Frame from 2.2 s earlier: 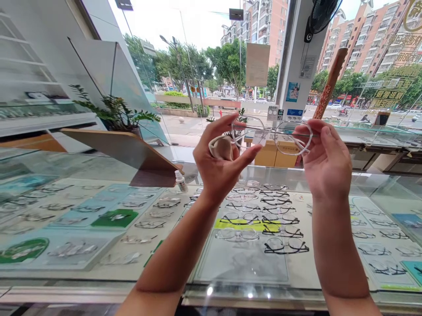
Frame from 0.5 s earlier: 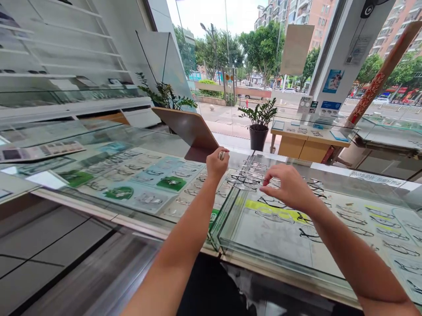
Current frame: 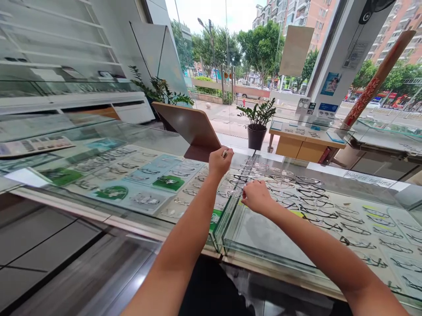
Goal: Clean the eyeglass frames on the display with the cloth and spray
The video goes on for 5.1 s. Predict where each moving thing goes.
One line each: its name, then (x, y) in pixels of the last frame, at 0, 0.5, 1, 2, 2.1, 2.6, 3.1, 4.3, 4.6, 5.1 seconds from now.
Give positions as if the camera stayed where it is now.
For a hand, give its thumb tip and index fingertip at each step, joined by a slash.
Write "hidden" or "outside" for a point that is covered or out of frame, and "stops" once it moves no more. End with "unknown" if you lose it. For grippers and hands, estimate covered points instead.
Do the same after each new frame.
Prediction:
clear-framed eyeglasses: (243, 185) (242, 184) (236, 192) stops
dark thin-framed eyeglasses: hidden hidden hidden (244, 176) (244, 177) (247, 171) (288, 167) (290, 177) stops
beige cleaning cloth: (225, 154) (230, 156) (236, 162) (239, 177) (239, 177) (232, 169) (271, 179) (273, 187) stops
left hand: (231, 149)/(232, 156) (236, 153)/(235, 159) (242, 166)/(241, 169) (240, 183)/(240, 183) (240, 183)/(240, 183) (247, 175)/(243, 175) (290, 166)/(281, 167) (296, 178)/(286, 178) (295, 175)/(286, 178) (290, 173)/(283, 174)
right hand: (243, 199)/(245, 199) (242, 191)/(244, 196) (249, 182)/(245, 185) (297, 178)/(295, 181) (296, 178)/(294, 181) (298, 178)/(298, 182) (302, 177)/(299, 178) (294, 183)/(295, 185) (295, 182)/(296, 184) (297, 178)/(293, 177)

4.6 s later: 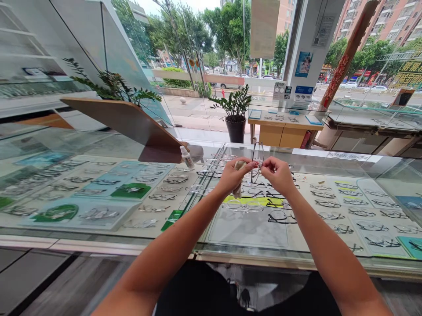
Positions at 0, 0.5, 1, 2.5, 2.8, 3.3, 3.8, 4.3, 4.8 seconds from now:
dark thin-framed eyeglasses: (257, 163) (256, 162) (244, 154) (253, 162) (252, 161) (255, 161) (263, 158) (267, 157) (266, 155)
beige cleaning cloth: (239, 177) (237, 176) (232, 172) (238, 177) (237, 176) (238, 178) (188, 144) (199, 154) (210, 163)
left hand: (259, 162)/(254, 166) (255, 161)/(252, 163) (245, 153)/(243, 156) (255, 163)/(252, 166) (254, 161)/(249, 166) (255, 161)/(252, 169) (191, 134)/(200, 142) (183, 143)/(178, 144) (194, 159)/(189, 157)
right hand: (262, 169)/(264, 171) (264, 165)/(261, 164) (262, 166)/(259, 161) (272, 160)/(274, 146) (253, 169)/(255, 164) (249, 170)/(248, 165) (256, 163)/(255, 160) (260, 160)/(259, 159) (260, 161)/(258, 159)

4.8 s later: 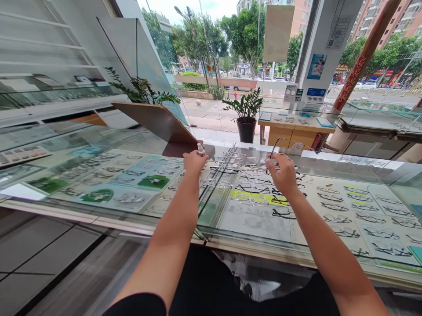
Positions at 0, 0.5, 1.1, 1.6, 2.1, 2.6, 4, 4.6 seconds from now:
dark thin-framed eyeglasses: (273, 155) (278, 158) (271, 163) (262, 167) (263, 166) (275, 162) stops
beige cleaning cloth: (221, 160) (230, 168) (240, 182) (240, 185) (241, 184) (242, 186) hidden (216, 157)
small white spray bottle: (201, 152) (227, 145) (243, 160) (249, 167) (249, 166) (251, 169) (198, 154) (198, 155)
left hand: (207, 156)/(203, 155) (233, 143)/(233, 145) (239, 141)/(245, 166) (254, 155)/(252, 175) (253, 155)/(252, 175) (258, 161)/(252, 175) (202, 160)/(197, 152) (212, 143)/(208, 136)
right hand: (267, 160)/(265, 158) (273, 161)/(270, 162) (268, 164)/(265, 170) (262, 170)/(259, 179) (263, 168)/(260, 178) (271, 160)/(265, 168) (275, 159)/(267, 165) (275, 159)/(268, 166)

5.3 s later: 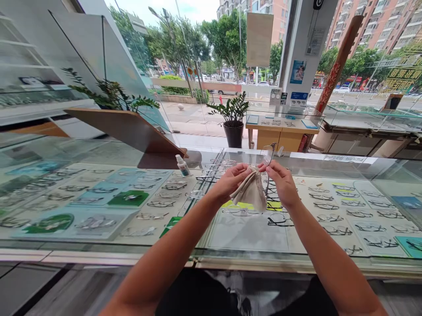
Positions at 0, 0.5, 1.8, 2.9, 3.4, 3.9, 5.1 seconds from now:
dark thin-framed eyeglasses: (269, 165) (265, 169) (259, 167) (251, 96) (251, 92) (271, 107) (281, 124)
beige cleaning cloth: (251, 189) (256, 191) (256, 184) (247, 131) (248, 128) (262, 138) (268, 149)
left hand: (253, 169)/(250, 172) (258, 178)/(255, 175) (260, 183)/(257, 187) (257, 122)/(253, 127) (262, 123)/(254, 126) (276, 133)/(265, 133) (277, 125)/(262, 150)
right hand: (265, 166)/(261, 173) (261, 168)/(256, 176) (268, 165)/(266, 167) unknown

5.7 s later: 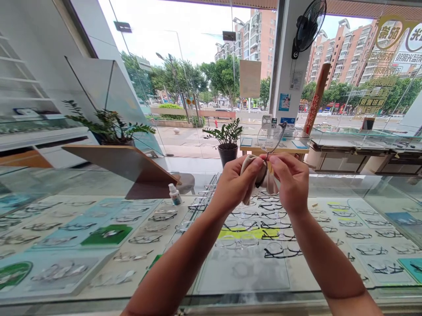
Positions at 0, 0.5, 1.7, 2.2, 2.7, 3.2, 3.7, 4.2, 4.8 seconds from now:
dark thin-framed eyeglasses: (270, 154) (270, 154) (272, 154) (274, 159) (261, 164) (262, 159) (261, 161) (254, 165) (252, 166)
beige cleaning cloth: (258, 174) (260, 171) (265, 175) (253, 169) (245, 165) (239, 157) (237, 161) (243, 168) (242, 171)
left hand: (266, 158)/(263, 168) (271, 166)/(269, 162) (275, 175)/(272, 175) unknown
right hand: (270, 156)/(262, 164) (273, 153)/(262, 161) (272, 149)/(270, 156) (277, 145)/(274, 153) (262, 161)/(262, 167) (263, 157)/(262, 164) (260, 157)/(259, 165) (250, 166)/(254, 174) (248, 168)/(251, 175)

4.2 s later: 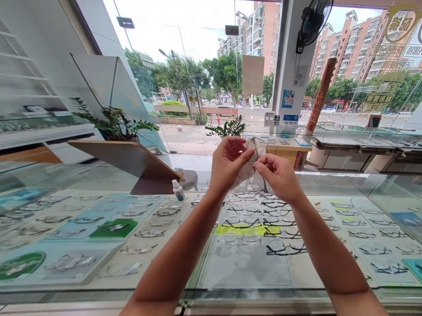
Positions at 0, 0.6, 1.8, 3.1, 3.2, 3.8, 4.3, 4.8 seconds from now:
dark thin-framed eyeglasses: (257, 162) (255, 163) (256, 167) (261, 164) (264, 163) (267, 165) (272, 168) (272, 167)
beige cleaning cloth: (246, 165) (245, 168) (246, 173) (251, 172) (248, 169) (236, 166) (239, 164) (239, 164)
left hand: (257, 149)/(244, 143) (252, 151)/(248, 152) (257, 171)/(253, 160) (247, 140)/(249, 154) (242, 138)/(244, 151) (240, 138)/(239, 149) (270, 179)/(259, 142) (268, 174)/(259, 141)
right hand: (253, 163)/(257, 171) (251, 165)/(254, 172) (254, 170)/(255, 176) (260, 162)/(262, 171) (266, 158)/(269, 168) (272, 161)/(275, 170) (274, 166)/(279, 174) (274, 160)/(276, 168)

